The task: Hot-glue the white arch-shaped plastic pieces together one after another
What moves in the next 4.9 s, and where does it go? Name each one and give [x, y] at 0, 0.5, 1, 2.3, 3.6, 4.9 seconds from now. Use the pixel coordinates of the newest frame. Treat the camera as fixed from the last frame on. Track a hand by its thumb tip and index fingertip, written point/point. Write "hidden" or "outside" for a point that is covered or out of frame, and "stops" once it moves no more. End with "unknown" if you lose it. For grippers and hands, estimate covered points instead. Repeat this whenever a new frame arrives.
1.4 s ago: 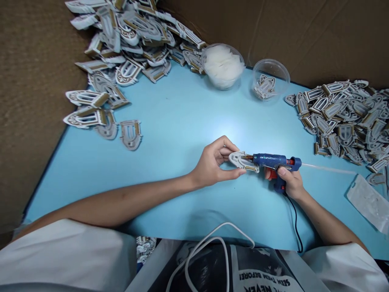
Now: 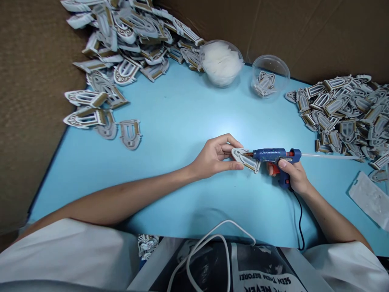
blue hot glue gun: [277, 156] [277, 157] [277, 157] [294, 154] [293, 153] [281, 168]
white arch-shaped piece: [246, 160] [247, 161] [247, 161] [249, 165] [254, 169] [248, 164]
left hand: [247, 170]/[239, 152] [247, 171]/[241, 153] [246, 171]/[240, 153] [247, 174]/[242, 156] [252, 161]/[250, 172] [246, 172]/[253, 149]
right hand: [277, 160]/[269, 173] [277, 161]/[271, 175] [276, 161]/[272, 173] [298, 162]/[276, 167] [266, 164]/[264, 163] [275, 174]/[265, 178]

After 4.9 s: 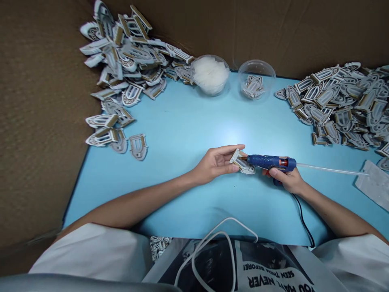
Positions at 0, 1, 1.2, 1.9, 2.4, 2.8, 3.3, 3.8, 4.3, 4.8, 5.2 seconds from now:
blue hot glue gun: [272, 163] [271, 161] [271, 161] [271, 161] [271, 161] [294, 153] [261, 155] [256, 155] stops
white arch-shaped piece: [242, 162] [242, 164] [242, 164] [242, 163] [241, 163] [244, 167] [240, 164] [246, 169] [258, 157] [338, 95] hidden
left hand: [240, 170]/[246, 148] [240, 169]/[246, 147] [240, 169]/[246, 147] [240, 170]/[246, 148] [241, 170]/[246, 149] [239, 173]/[246, 153] [234, 170]/[239, 153] [243, 179]/[243, 159] [258, 166]/[252, 149] [340, 109]/[344, 73] [154, 109]/[163, 105]
right hand: [268, 169]/[262, 175] [268, 167]/[266, 177] [268, 168]/[267, 177] [268, 168]/[268, 177] [269, 171]/[264, 177] [273, 162]/[276, 164] [265, 164]/[265, 155] [254, 182]/[254, 167] [275, 161]/[267, 155] [290, 149]/[281, 146] [277, 152]/[274, 147]

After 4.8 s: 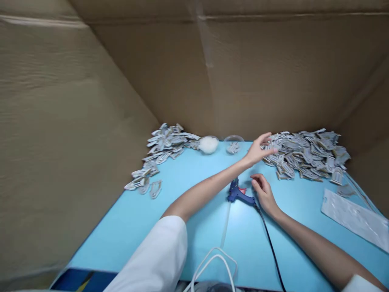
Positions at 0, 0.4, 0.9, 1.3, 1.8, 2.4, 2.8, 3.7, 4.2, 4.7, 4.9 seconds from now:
blue hot glue gun: [236, 193] [236, 193] [236, 193] [236, 193] [236, 193] [236, 193] [236, 193] [236, 193] [243, 176] [237, 189] [236, 189]
white arch-shaped piece: hidden hidden hidden [155, 168] [201, 179] [215, 185] [215, 185] [217, 185] [216, 191] stops
small translucent sheet: hidden hidden hidden hidden [222, 159] [215, 183] [216, 185] hidden hidden hidden hidden
left hand: [275, 153]/[271, 137] [173, 164]/[178, 162] [158, 169]/[150, 161] [161, 172]/[158, 167] [205, 185]/[202, 173] [221, 196]/[217, 173] [220, 194]/[217, 172] [217, 196]/[217, 172] [213, 195]/[216, 186] [215, 197]/[215, 186] [215, 199]/[215, 187]
right hand: [251, 180]/[250, 180] [245, 184]/[246, 181] [224, 152]/[220, 152] [210, 141]/[209, 144] [222, 164]/[220, 164] [218, 183]/[215, 185] [217, 184]/[214, 187] [234, 195]/[239, 184] [239, 184]/[241, 188] [231, 193]/[234, 202] [230, 194]/[233, 203]

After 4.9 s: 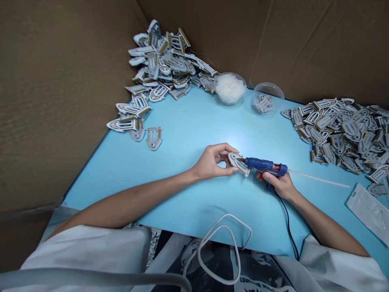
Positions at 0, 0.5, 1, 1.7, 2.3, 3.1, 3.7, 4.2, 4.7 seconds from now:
blue hot glue gun: [266, 167] [266, 166] [266, 166] [266, 166] [267, 170] [275, 160] [278, 165] [270, 171] [268, 172]
left hand: [238, 172]/[238, 156] [237, 173]/[237, 158] [237, 174]/[238, 159] [238, 174]/[238, 160] [238, 175]/[238, 163] [242, 186]/[235, 166] [239, 171]/[246, 160] [238, 169]/[241, 155] [239, 172]/[242, 158]
right hand: [261, 173]/[256, 178] [262, 172]/[260, 180] [262, 173]/[263, 181] [261, 172]/[266, 182] [268, 179]/[260, 183] [253, 170]/[257, 172] [269, 170]/[262, 169] [264, 177]/[257, 180] [260, 177]/[258, 181]

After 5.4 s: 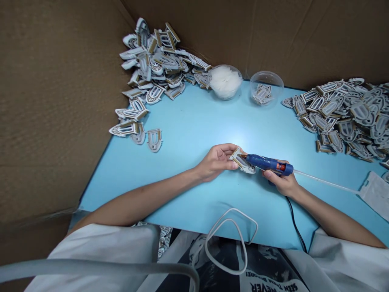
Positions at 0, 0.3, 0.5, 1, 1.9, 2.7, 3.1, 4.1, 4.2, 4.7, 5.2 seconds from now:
blue hot glue gun: [270, 165] [270, 165] [270, 165] [270, 165] [262, 155] [259, 155] stops
white arch-shaped piece: [243, 161] [243, 161] [243, 161] [243, 161] [240, 172] [249, 174] [250, 172] [351, 93] hidden hidden hidden
left hand: [240, 168]/[242, 154] [240, 168]/[242, 154] [240, 169]/[242, 154] [240, 168]/[242, 154] [233, 174]/[244, 159] [243, 185]/[242, 165] [244, 183]/[241, 166] [346, 107]/[336, 85] [348, 107]/[345, 78] [157, 104]/[164, 103] [158, 105]/[156, 97]
right hand: [261, 171]/[260, 175] [261, 171]/[260, 175] [261, 171]/[261, 176] [261, 171]/[261, 175] [266, 162]/[269, 157] [257, 187]/[258, 177] [255, 185]/[256, 170] [303, 140]/[289, 143] [301, 141]/[288, 144] [276, 135]/[270, 137] [235, 80]/[231, 86]

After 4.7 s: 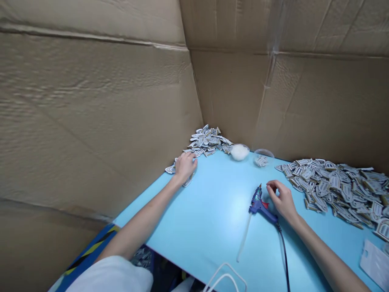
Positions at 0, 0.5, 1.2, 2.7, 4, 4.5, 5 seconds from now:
white arch-shaped piece: hidden hidden [204, 167] [226, 192] [240, 192] stops
small translucent sheet: hidden hidden [252, 158] [233, 194] hidden hidden hidden
left hand: [199, 159]/[202, 159] [198, 160]/[198, 156] [209, 170]/[212, 165] [229, 199]/[237, 186] [244, 209]/[247, 198] stops
right hand: [267, 185]/[265, 187] [243, 152]/[241, 154] [250, 158]/[252, 160] [238, 197]/[237, 188] [258, 210]/[263, 220] stops

